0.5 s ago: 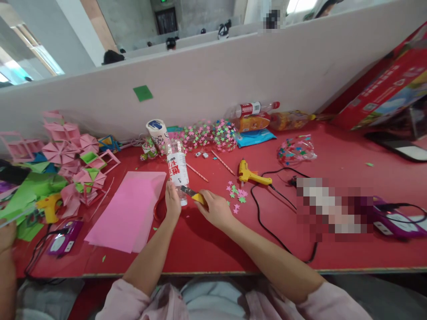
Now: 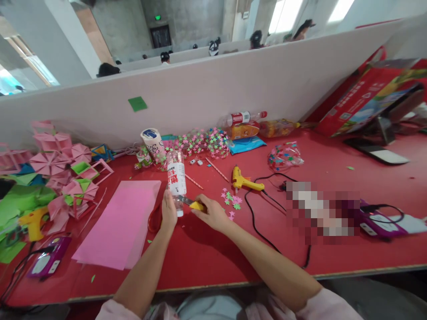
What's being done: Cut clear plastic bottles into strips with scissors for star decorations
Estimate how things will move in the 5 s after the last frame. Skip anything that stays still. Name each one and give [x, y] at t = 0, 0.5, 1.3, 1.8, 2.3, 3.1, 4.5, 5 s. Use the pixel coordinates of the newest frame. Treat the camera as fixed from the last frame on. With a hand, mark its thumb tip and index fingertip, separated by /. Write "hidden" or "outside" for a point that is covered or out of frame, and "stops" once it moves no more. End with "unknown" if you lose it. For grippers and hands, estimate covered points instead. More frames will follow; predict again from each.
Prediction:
clear plastic bottle with white cap: [176, 180] [171, 178] [177, 183] [189, 185] [180, 181] [182, 180] [189, 182] [190, 183]
yellow and black utility knife: [194, 205] [192, 207] [195, 200] [207, 193] [200, 202] [198, 202] [210, 197] [212, 196]
white and red bottle label: [176, 179] [171, 177] [176, 179] [189, 181] [180, 178] [182, 179] [188, 184] [189, 184]
left hand: [167, 188]/[175, 191] [169, 190]/[169, 187] [172, 187]/[177, 189] [183, 189]/[188, 191] [172, 186]/[177, 185] [172, 189]/[171, 180] [187, 193]/[181, 183] [188, 195]/[181, 184]
right hand: [193, 209]/[195, 205] [191, 210]/[194, 208] [195, 204]/[194, 201] [200, 194]/[204, 191] [196, 202]/[194, 200] [197, 204]/[195, 203] [208, 184]/[204, 191] [209, 182]/[207, 191]

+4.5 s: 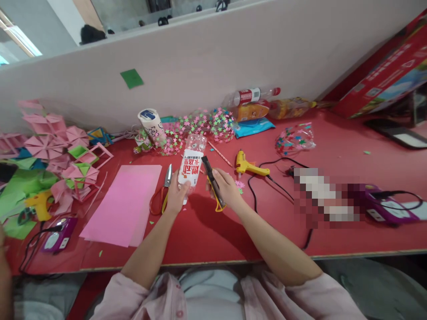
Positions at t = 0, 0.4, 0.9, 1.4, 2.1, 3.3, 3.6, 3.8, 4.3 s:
clear plastic bottle with white cap: [191, 167] [192, 168] [193, 169] [190, 168] hidden [196, 192] [195, 191] [194, 191] [194, 189]
yellow and black utility knife: [213, 182] [216, 181] [217, 181] [212, 184] [206, 197] hidden hidden hidden hidden
white and red bottle label: [190, 169] [192, 169] [193, 170] [190, 168] hidden [195, 190] stops
right hand: [211, 169]/[206, 177] [213, 167]/[210, 176] [214, 166]/[211, 175] [208, 170]/[207, 179] [200, 180]/[200, 189] [197, 181]/[196, 168] [197, 181]/[194, 171] [198, 180]/[194, 171] [193, 183]/[199, 168]

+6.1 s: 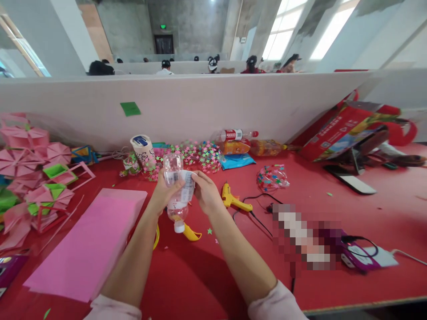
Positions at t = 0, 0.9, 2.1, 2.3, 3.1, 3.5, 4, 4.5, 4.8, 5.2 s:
clear plastic bottle with white cap: [175, 189] [173, 196] [164, 190] [170, 193] [215, 199] [212, 200] [192, 207] [172, 195] [167, 194] [169, 205]
yellow and black utility knife: [189, 232] [189, 232] [189, 232] [189, 232] [189, 232] [189, 232] [189, 232] [189, 232] [175, 224] [196, 209]
white and red bottle label: [183, 188] [183, 191] [188, 178] [190, 189] [176, 212] [149, 254] outside stops
left hand: [183, 179]/[173, 170] [177, 178]/[178, 170] [155, 168]/[168, 165] [165, 172]/[176, 170] [178, 184]/[169, 163] [167, 220]/[167, 213] [174, 232]/[176, 228] [171, 212]/[167, 198] [169, 206]/[164, 196] [170, 210]/[166, 204]
right hand: [190, 175]/[192, 179] [186, 187]/[182, 173] [183, 180]/[187, 178] [182, 182]/[182, 178] [227, 159]/[218, 154] [221, 162]/[215, 161] [190, 175]/[193, 169] [187, 185]/[188, 176] [178, 230]/[177, 224] [198, 208]/[194, 202]

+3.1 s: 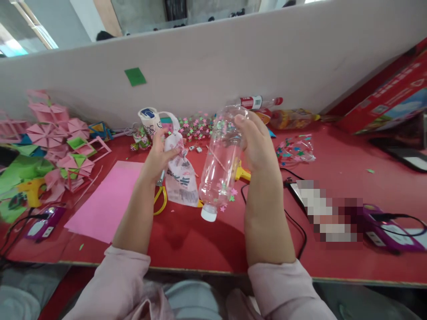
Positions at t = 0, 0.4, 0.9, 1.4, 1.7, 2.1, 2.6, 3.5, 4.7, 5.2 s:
clear plastic bottle with white cap: [221, 163] [218, 163] [197, 171] [179, 162] [174, 163] [177, 173] [189, 182] [192, 183] [183, 169] [180, 168]
yellow and black utility knife: [198, 203] [198, 203] [198, 203] [198, 203] [182, 193] [204, 179] [215, 175] [219, 176] [196, 184] [197, 183]
white and red bottle label: [179, 173] [155, 209] [127, 284] stops
left hand: [183, 149]/[174, 129] [172, 183]/[172, 177] [180, 195]/[182, 193] [177, 177]/[174, 167] [176, 173]/[172, 166] [176, 177]/[174, 173] [183, 194]/[181, 181] [180, 199]/[178, 187] [176, 182]/[175, 177] [175, 183]/[169, 172]
right hand: [236, 115]/[227, 113] [228, 118]/[222, 121] [193, 135]/[199, 133] [193, 152]/[194, 145] [186, 198]/[186, 194] [206, 179]/[203, 173] [205, 175]/[213, 175] [214, 167]/[220, 171] [197, 184]/[196, 187] [197, 185]/[196, 184]

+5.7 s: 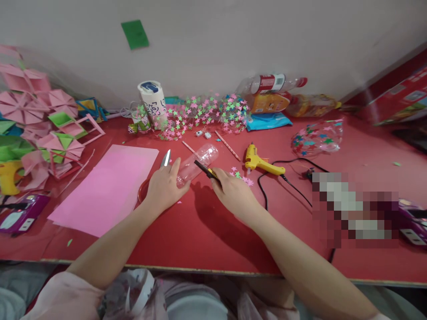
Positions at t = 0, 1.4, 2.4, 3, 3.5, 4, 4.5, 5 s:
left hand: [187, 178]/[178, 161] [189, 180]/[181, 166] [188, 180]/[180, 166] [191, 180]/[180, 164] [190, 179]/[180, 164] [191, 177]/[180, 166] [192, 181]/[182, 169] [190, 177]/[178, 171]
right hand: [214, 179]/[211, 174] [218, 182]/[219, 183] [218, 177]/[221, 179] [218, 179]/[221, 182] [220, 174]/[215, 179] [221, 180]/[219, 184] [214, 178]/[208, 175] [214, 177]/[202, 168]

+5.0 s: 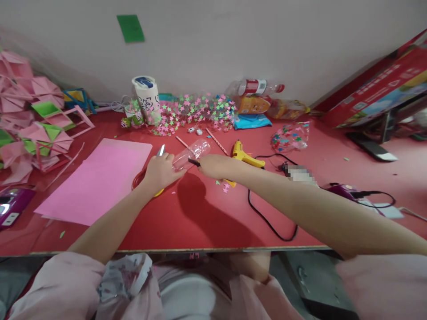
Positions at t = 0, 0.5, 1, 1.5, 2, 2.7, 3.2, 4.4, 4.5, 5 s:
clear plastic bottle with white cap: [185, 158] [186, 157] [187, 154] [187, 154] [185, 151] stops
left hand: [185, 168]/[173, 164] [184, 167]/[173, 163] [183, 166]/[175, 157] [183, 167]/[175, 156] [183, 165]/[172, 148] [179, 166]/[175, 154] [180, 166]/[174, 154] stops
right hand: [206, 168]/[195, 161] [204, 169]/[201, 170] unknown

